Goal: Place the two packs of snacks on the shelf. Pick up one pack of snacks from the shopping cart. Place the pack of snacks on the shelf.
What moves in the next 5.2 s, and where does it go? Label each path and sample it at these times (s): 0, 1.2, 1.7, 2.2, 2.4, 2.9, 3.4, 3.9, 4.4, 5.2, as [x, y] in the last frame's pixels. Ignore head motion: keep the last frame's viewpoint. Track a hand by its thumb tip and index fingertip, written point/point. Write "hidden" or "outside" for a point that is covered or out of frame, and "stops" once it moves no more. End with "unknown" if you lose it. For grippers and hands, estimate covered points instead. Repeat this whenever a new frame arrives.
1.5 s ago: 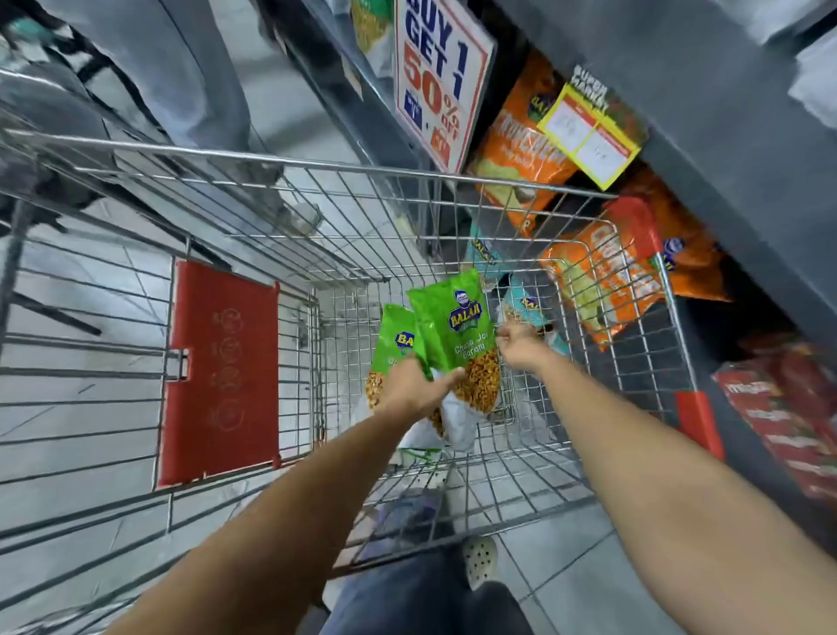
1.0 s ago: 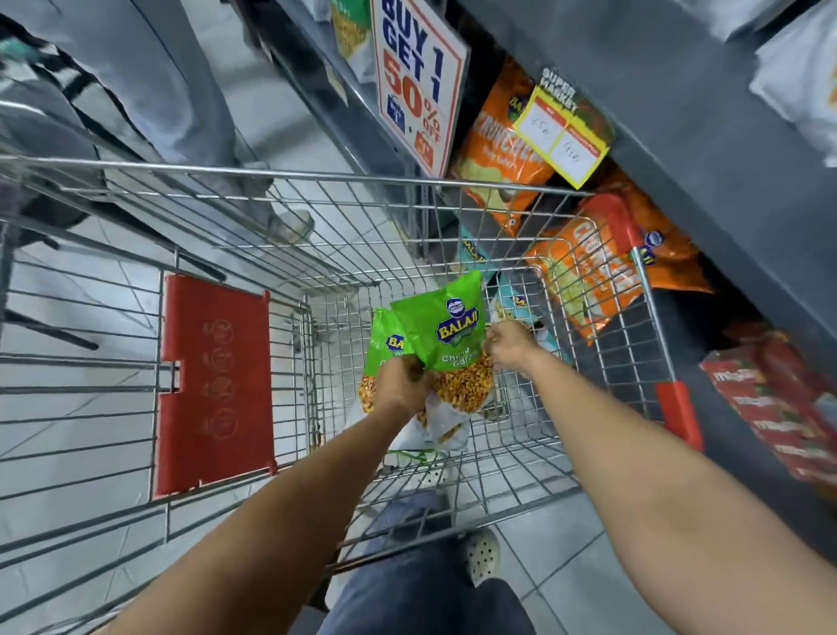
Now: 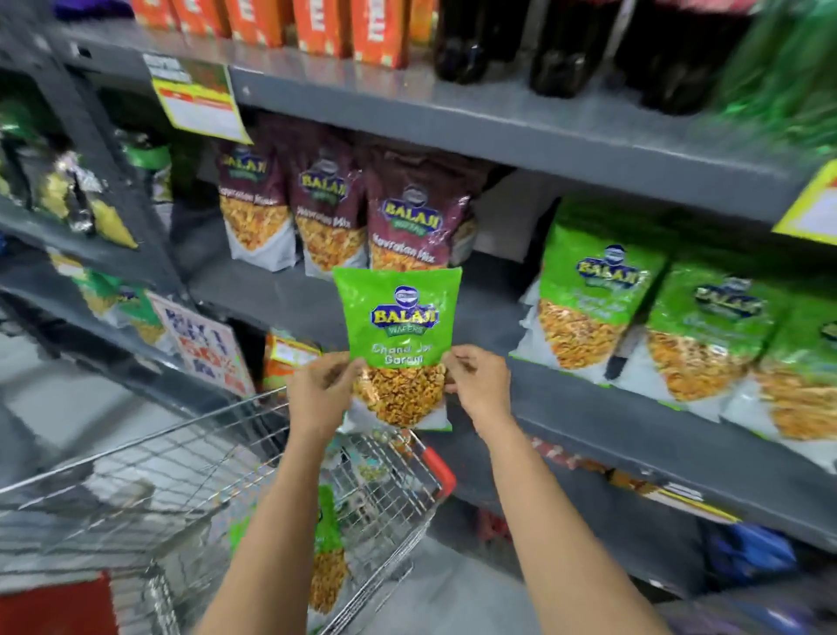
green Balaji snack packs, held as one bunch: [399, 350] [551, 317] stops
green Balaji snack pack: [326, 556] [326, 556] [326, 556] [313, 544] [309, 547] [288, 496] [333, 375] [592, 328] [652, 359] [652, 365]
left hand: [360, 361]/[360, 374] [330, 374]/[317, 365] [276, 542]/[252, 547] [285, 562]/[283, 567] [273, 569]/[277, 571] [250, 534]/[254, 542] [292, 401]/[290, 412] [533, 335]/[523, 354] [599, 354]/[591, 360] [323, 395]/[304, 378]
right hand: [447, 359]/[441, 360] [401, 350]/[413, 342] [313, 498]/[326, 489] [343, 539]/[346, 531] [345, 536]/[345, 518] [325, 488]/[325, 491] [379, 373]/[378, 378] [645, 340]/[639, 342] [698, 375]/[699, 374] [402, 356]/[417, 335]

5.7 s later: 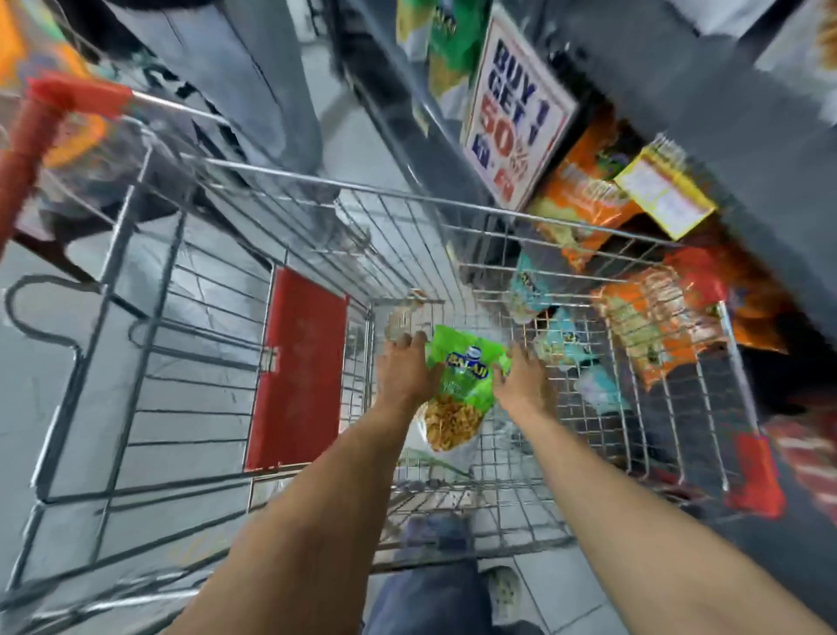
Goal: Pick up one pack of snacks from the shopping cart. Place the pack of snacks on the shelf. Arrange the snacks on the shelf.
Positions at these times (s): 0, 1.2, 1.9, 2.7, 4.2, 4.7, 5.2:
green Balaji snack pack: [456, 390] [509, 343] outside hidden outside outside outside
left hand: [443, 363]/[423, 338] [456, 354]/[456, 366] outside outside outside outside outside
right hand: [495, 362]/[511, 353] [553, 361]/[551, 364] outside unknown

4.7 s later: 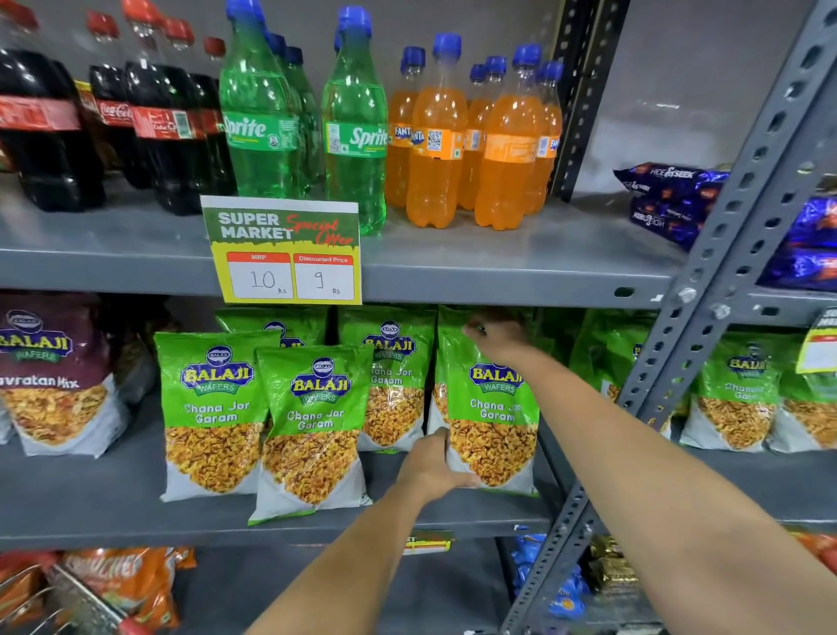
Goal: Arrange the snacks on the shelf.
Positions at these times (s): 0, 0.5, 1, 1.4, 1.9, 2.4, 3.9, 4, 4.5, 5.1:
green Balaji snack packs, held as one bunch: [213, 415] [213, 415] [213, 415] [213, 415] [213, 415] [213, 415] [213, 415] [213, 415] [213, 412] [257, 406]
green Balaji snack pack: [313, 431] [313, 431] [313, 431] [317, 427] [352, 405] [383, 409] [372, 404] [364, 407] [343, 411] [343, 411]
left hand: [485, 480]/[449, 439] [466, 478]/[428, 439] [437, 442]/[420, 427] [281, 376]/[264, 384] [302, 366]/[300, 378] [373, 484]/[338, 431] [365, 483]/[333, 427] [346, 478]/[323, 424] [160, 386]/[148, 386] [205, 379]/[210, 382]
right hand: [464, 327]/[469, 329] [517, 326]/[526, 330] [489, 320]/[498, 325] [366, 389]/[378, 420] [401, 386]/[400, 388] [436, 366]/[441, 380] [414, 328]/[427, 334] [390, 318]/[411, 342] [263, 386]/[263, 411] [311, 386]/[309, 394]

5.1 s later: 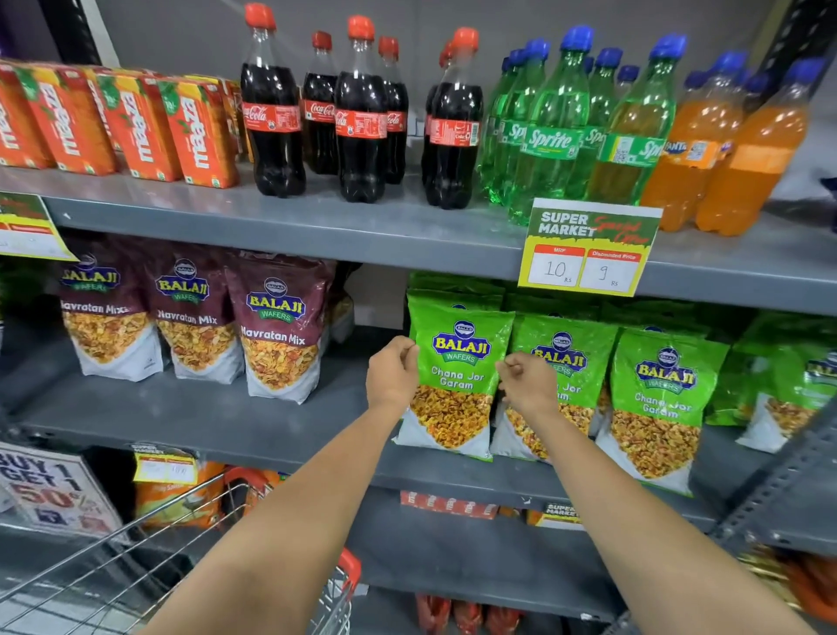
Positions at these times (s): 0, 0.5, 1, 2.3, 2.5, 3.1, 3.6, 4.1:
left hand: [413, 349]/[413, 352] [442, 458]/[419, 420] [443, 453]/[421, 415] [450, 465]/[422, 445] [521, 454]/[495, 438] [522, 453]/[511, 437] [538, 431]/[508, 420] [612, 451]/[591, 440]
right hand: [497, 365]/[496, 373] [461, 313]/[471, 308] [430, 310]/[438, 318] [572, 351]/[575, 353] [564, 341]/[566, 341] [537, 320]/[540, 327] [584, 313]/[581, 311] [649, 333]/[643, 332]

